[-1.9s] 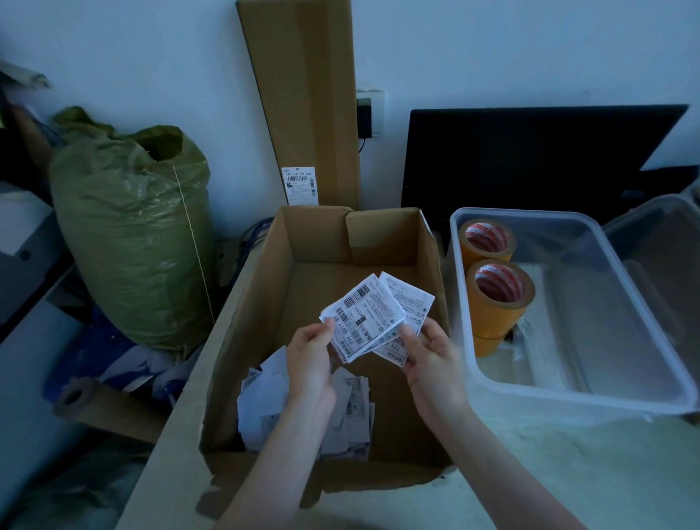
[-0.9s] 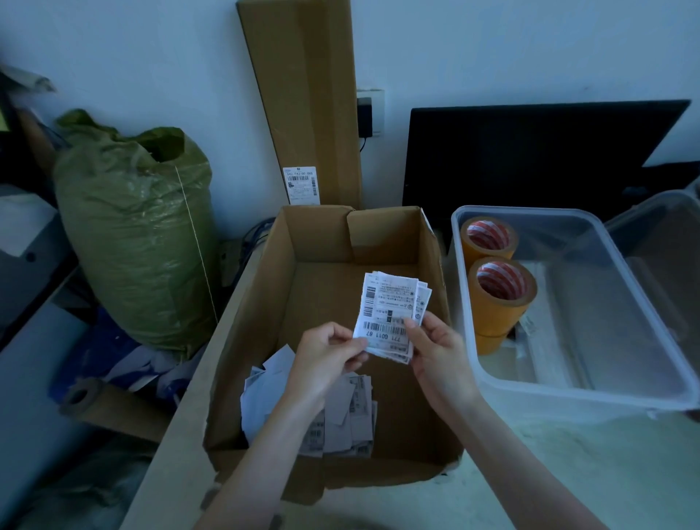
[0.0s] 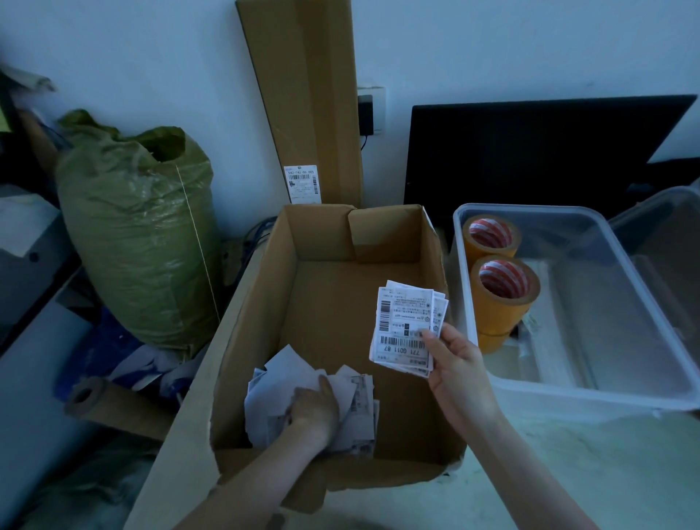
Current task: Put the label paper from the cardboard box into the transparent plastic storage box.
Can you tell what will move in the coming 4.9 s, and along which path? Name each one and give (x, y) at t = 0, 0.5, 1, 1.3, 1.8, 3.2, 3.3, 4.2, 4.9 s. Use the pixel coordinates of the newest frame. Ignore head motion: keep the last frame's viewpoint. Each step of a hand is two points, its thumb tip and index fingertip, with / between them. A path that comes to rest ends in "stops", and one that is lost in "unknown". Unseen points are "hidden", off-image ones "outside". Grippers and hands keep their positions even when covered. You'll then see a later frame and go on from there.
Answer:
first stack of white shipping labels: (407, 329) (408, 331) (398, 330) (415, 327) (414, 335) (403, 317) (391, 319) (373, 316) (493, 332)
left hand: (327, 420)/(318, 373) (313, 321)/(318, 317) (364, 354)/(380, 348) (348, 375)/(341, 356) (350, 403)/(338, 386) (319, 322)/(321, 313) (330, 322)/(332, 315) (362, 317)/(360, 301) (457, 314)/(462, 317)
right hand: (424, 333)/(414, 315) (423, 331)/(413, 318) (416, 330)/(405, 313) (432, 329)/(422, 310) (431, 337)/(420, 318) (412, 321)/(393, 313) (403, 319)/(383, 310) (395, 331)/(386, 322) (527, 327)/(517, 325)

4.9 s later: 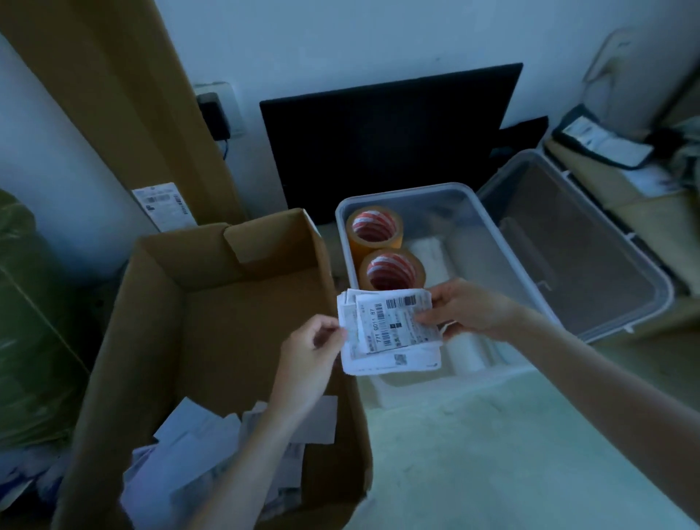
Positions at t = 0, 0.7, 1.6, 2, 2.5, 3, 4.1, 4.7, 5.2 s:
first stack of white shipping labels: (390, 330) (409, 367) stops
second stack of white shipping labels: hidden hidden (281, 430) (281, 430) (281, 430) (266, 416) (234, 381) (295, 378) (298, 381)
left hand: (345, 329)/(351, 330) (323, 325)/(331, 324) (239, 410)/(238, 398) (253, 465)/(244, 414) (256, 454)/(247, 409) (228, 410)/(229, 414) (202, 378)/(211, 376) (215, 471)/(225, 430) (182, 393)/(186, 402)
right hand: (418, 320)/(409, 319) (432, 356)/(426, 348) (294, 387)/(288, 382) (289, 423)/(280, 401) (320, 422)/(302, 380) (299, 387)/(297, 391) (257, 382)/(253, 367) (296, 366)/(289, 351) (313, 359)/(292, 346)

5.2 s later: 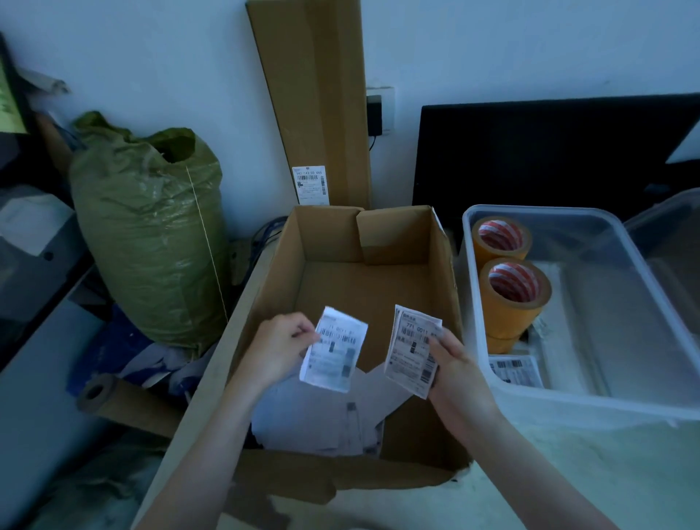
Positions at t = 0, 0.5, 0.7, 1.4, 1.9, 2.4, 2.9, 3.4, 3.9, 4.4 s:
second stack of white shipping labels: (413, 351) (393, 361) (400, 359) (409, 355) (410, 361) (395, 363) (415, 360) (408, 365) (410, 364) (398, 353)
left hand: (317, 331)/(318, 340) (372, 340)/(368, 345) (349, 338)/(342, 338) (328, 415)/(327, 407) (323, 341)/(329, 351) (364, 341)/(368, 344) (333, 409)/(314, 399) (316, 422)/(311, 422) (317, 352)/(304, 365) (359, 336)/(358, 345)
right hand: (431, 336)/(414, 319) (413, 351)/(397, 335) (421, 351)/(406, 334) (430, 350)/(417, 330) (430, 352)/(416, 334) (419, 356)/(402, 338) (435, 354)/(418, 336) (427, 359)/(412, 339) (430, 355)/(415, 338) (424, 354)/(410, 333)

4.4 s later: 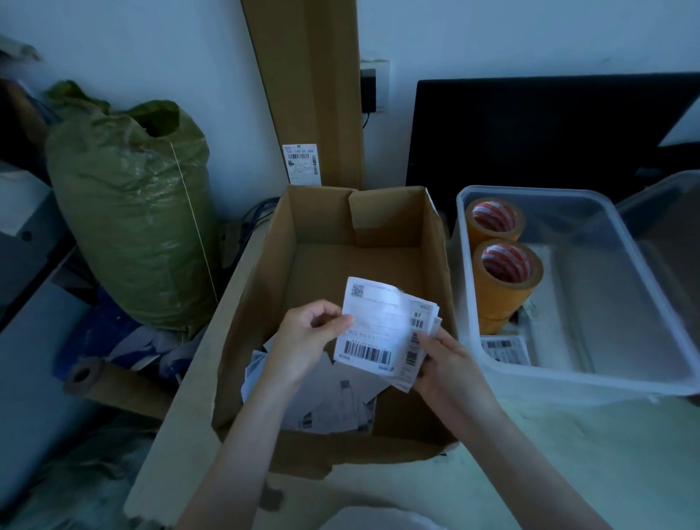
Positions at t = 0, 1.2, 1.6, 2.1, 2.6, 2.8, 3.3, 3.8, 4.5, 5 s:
second stack of white shipping labels: (390, 333) (407, 336) (409, 340) (406, 340) (413, 328) (412, 329) (420, 333) (429, 334) (426, 309) (498, 263)
left hand: (351, 316)/(351, 325) (299, 386)/(324, 364) (308, 361)/(310, 354) (358, 285)/(351, 285) (381, 360)/(388, 346) (372, 354)/(389, 347) (330, 413)/(326, 368) (323, 357)/(323, 357) (406, 301)/(398, 296) (471, 256)/(477, 239)
right hand: (417, 333)/(403, 313) (423, 338)/(417, 312) (424, 340)/(419, 316) (423, 338)/(415, 320) (446, 313)/(421, 304) (429, 331)/(421, 306) (438, 337)/(435, 310) (447, 336)/(446, 309) (449, 308)/(434, 282) (513, 291)/(505, 278)

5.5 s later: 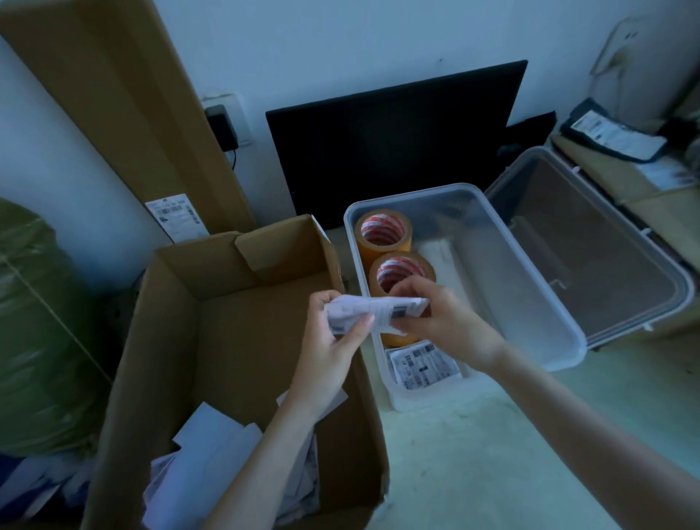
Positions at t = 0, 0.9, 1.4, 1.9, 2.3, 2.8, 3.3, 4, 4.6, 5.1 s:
second stack of white shipping labels: (375, 314) (421, 367) stops
third stack of white shipping labels: hidden hidden (314, 397) (314, 397) (315, 396) (273, 372) (280, 421) (305, 364) (319, 367) (310, 364)
fanned bunch of white shipping labels: hidden hidden hidden hidden hidden hidden hidden (260, 460) (240, 452) (191, 412)
left hand: (371, 318)/(353, 299) (345, 324)/(354, 316) (304, 344)/(316, 340) (284, 409)/(269, 389) (303, 411)/(281, 386) (253, 380)/(252, 377) (261, 429)/(250, 438) (310, 464)/(275, 421) (238, 450)/(251, 428) (168, 402)/(174, 381)
right hand: (392, 320)/(387, 304) (440, 364)/(426, 343) (438, 310)/(430, 307) (329, 368)/(315, 361) (324, 385)/(304, 382) (319, 376)/(305, 374) (291, 402)/(286, 384) (318, 374)/(320, 368) (325, 379)/(324, 366) (324, 378)/(311, 359)

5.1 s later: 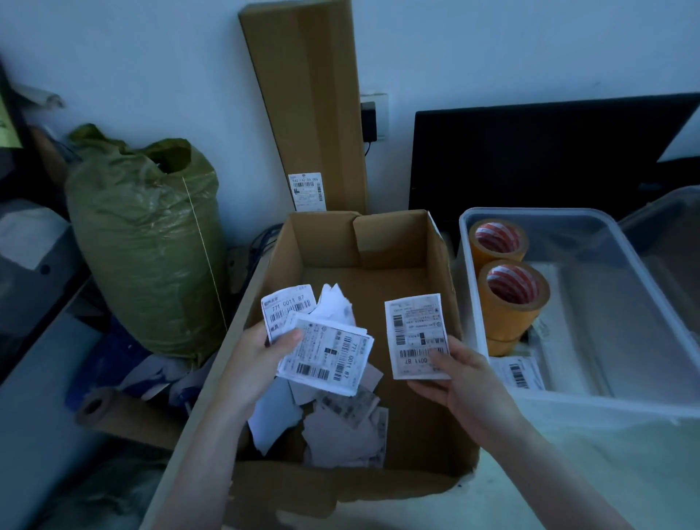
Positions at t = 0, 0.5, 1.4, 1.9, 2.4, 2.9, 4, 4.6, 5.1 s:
third stack of white shipping labels: (417, 335) (400, 328) (419, 323) (411, 340) (415, 344) (410, 344) (395, 349) (390, 359) (344, 348)
fanned bunch of white shipping labels: (319, 341) (322, 327) (309, 332) (337, 412) (337, 412) (337, 412) (363, 346) hidden hidden
left hand: (302, 329)/(309, 313) (301, 330)/(303, 310) (287, 341)/(291, 327) (337, 328)/(340, 320) (332, 315)/(337, 306) (363, 362)/(380, 344) (341, 341)/(353, 333) (382, 341)/(384, 323) (339, 357)/(340, 346)
right hand: (429, 350)/(418, 332) (411, 341)/(398, 322) (441, 327)/(431, 307) (434, 338)/(422, 324) (437, 341)/(425, 330) (429, 339)/(415, 326) (426, 342)/(411, 344) (400, 366)/(393, 350) (372, 346)/(363, 349)

